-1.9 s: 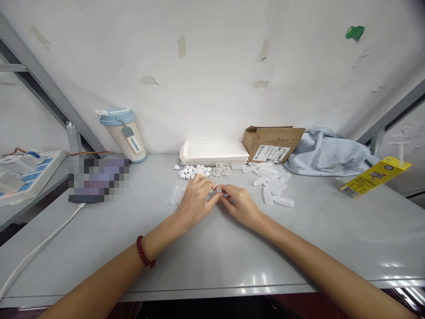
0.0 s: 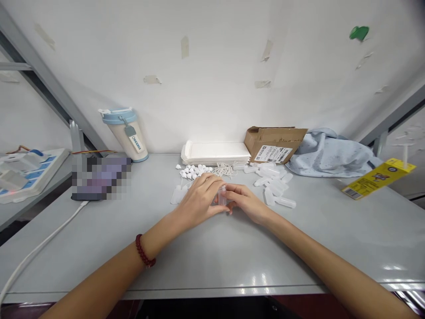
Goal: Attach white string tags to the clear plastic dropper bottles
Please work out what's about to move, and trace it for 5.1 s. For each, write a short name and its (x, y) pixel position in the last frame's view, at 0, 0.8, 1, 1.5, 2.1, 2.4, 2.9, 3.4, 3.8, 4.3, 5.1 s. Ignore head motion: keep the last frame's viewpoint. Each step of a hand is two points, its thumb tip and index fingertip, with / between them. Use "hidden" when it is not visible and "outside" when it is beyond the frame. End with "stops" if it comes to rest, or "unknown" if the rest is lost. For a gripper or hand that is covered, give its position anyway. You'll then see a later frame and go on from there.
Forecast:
clear plastic dropper bottle: (222, 197) (213, 195) stops
left hand: (230, 207)/(229, 189) (220, 205)/(219, 187) (219, 204)/(219, 187) (217, 205)/(218, 188) (216, 203)/(215, 188) (216, 203)/(214, 190) (216, 204)/(214, 191) (216, 203)/(215, 189) stops
right hand: (221, 192)/(218, 200) (221, 197)/(214, 192) (220, 199)/(213, 193) (219, 201)/(213, 194) (219, 201)/(213, 194) (219, 201)/(213, 193) (218, 201)/(213, 193) (218, 201)/(213, 193) (235, 182)/(230, 177) (256, 171)/(250, 169) (250, 173)/(245, 173)

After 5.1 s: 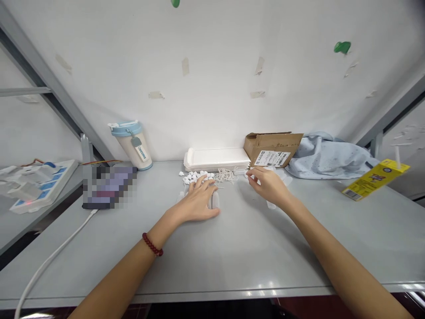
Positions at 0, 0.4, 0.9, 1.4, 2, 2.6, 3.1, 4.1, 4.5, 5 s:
clear plastic dropper bottle: hidden hidden hidden hidden (249, 175) (252, 176) (245, 182) (221, 194) (220, 194) (218, 196)
white string tag: hidden hidden hidden hidden (233, 173) (216, 172) (210, 182) (214, 188) stops
left hand: (218, 211)/(219, 193) (215, 208)/(216, 194) (213, 208)/(216, 191) (228, 186)/(227, 186) (228, 172)/(231, 175) (216, 171)/(215, 172) (209, 183)/(211, 185) (212, 184)/(216, 194) (210, 180)/(213, 190) (211, 181)/(213, 191)
right hand: (250, 177)/(246, 178) (250, 177)/(246, 178) (253, 176)/(250, 176) (266, 178)/(258, 179) (257, 179)/(251, 181) (262, 187)/(253, 181) (247, 185)/(242, 179) (226, 201)/(218, 189) (225, 202)/(217, 189) (225, 204)/(213, 194)

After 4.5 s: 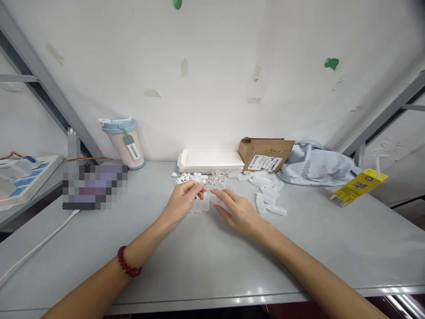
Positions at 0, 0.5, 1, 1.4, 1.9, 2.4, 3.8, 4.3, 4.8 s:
left hand: (203, 182)/(206, 192) (205, 183)/(206, 193) (208, 186)/(208, 196) (214, 194)/(212, 196) (215, 195)/(215, 194) (212, 194)/(215, 196) (216, 209)/(218, 195) (214, 210)/(216, 194) (212, 211)/(213, 191)
right hand: (217, 205)/(210, 191) (217, 206)/(205, 196) (216, 207)/(209, 198) (217, 205)/(213, 195) (216, 204)/(214, 197) (217, 198)/(217, 197) (220, 200)/(215, 201) stops

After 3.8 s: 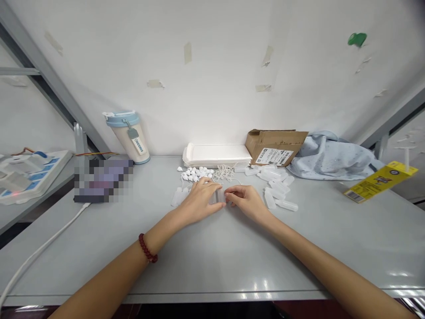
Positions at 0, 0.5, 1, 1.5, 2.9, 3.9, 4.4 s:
clear plastic dropper bottle: hidden hidden hidden hidden (248, 189) (225, 197) (227, 196)
white string tag: hidden hidden hidden hidden (218, 177) (226, 191) hidden
left hand: (224, 205)/(225, 191) (221, 206)/(223, 189) (219, 206)/(220, 186) (220, 208)/(220, 188) (218, 178)/(219, 180) (220, 192)/(227, 194) (221, 195)/(228, 196)
right hand: (227, 195)/(222, 197) (227, 196)/(221, 197) (227, 194)/(223, 196) (236, 183)/(233, 188) (246, 192)/(254, 196) (224, 201)/(228, 201) (225, 199)/(230, 200)

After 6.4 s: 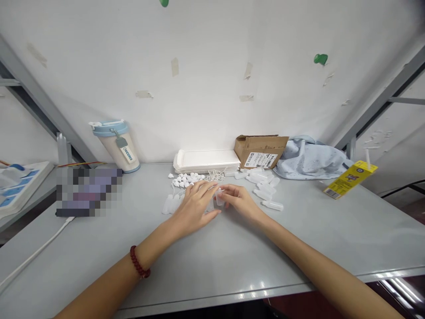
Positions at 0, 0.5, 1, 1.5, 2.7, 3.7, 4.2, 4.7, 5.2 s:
white string tag: hidden hidden hidden hidden hidden hidden (210, 169) (201, 177) (204, 184)
left hand: (218, 209)/(222, 188) (218, 205)/(221, 189) (217, 206)/(220, 192) (216, 208)/(219, 186) (212, 194)/(211, 184) (207, 182)/(218, 180) (201, 177)/(215, 170) (197, 182)/(200, 180) (204, 192)/(206, 187)
right hand: (219, 194)/(215, 190) (216, 195)/(211, 193) (219, 195)/(213, 196) (220, 198)/(215, 195) (236, 185)/(232, 176) (243, 181)/(237, 180) (241, 182)/(233, 177) (239, 186)/(229, 182) (236, 184)/(233, 188)

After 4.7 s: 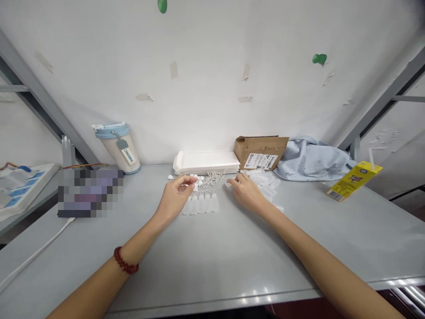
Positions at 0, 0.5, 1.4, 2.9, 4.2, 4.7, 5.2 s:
clear plastic dropper bottle: (229, 185) (230, 186) (206, 199) (204, 203) (206, 202) (212, 204) hidden
white string tag: (197, 180) (200, 187) (196, 185) (200, 189) (203, 190) (208, 194) hidden
left hand: (194, 185)/(196, 183) (200, 195)/(202, 189) (194, 191)/(195, 184) (197, 189)/(202, 189) (204, 192)/(211, 196) (211, 199)/(220, 195) (218, 214)/(224, 193)
right hand: (236, 188)/(227, 185) (234, 186)/(231, 191) (215, 210)/(206, 211) (214, 217)/(205, 219) (211, 216)/(203, 216) (211, 211)/(208, 194) (216, 199)/(213, 185)

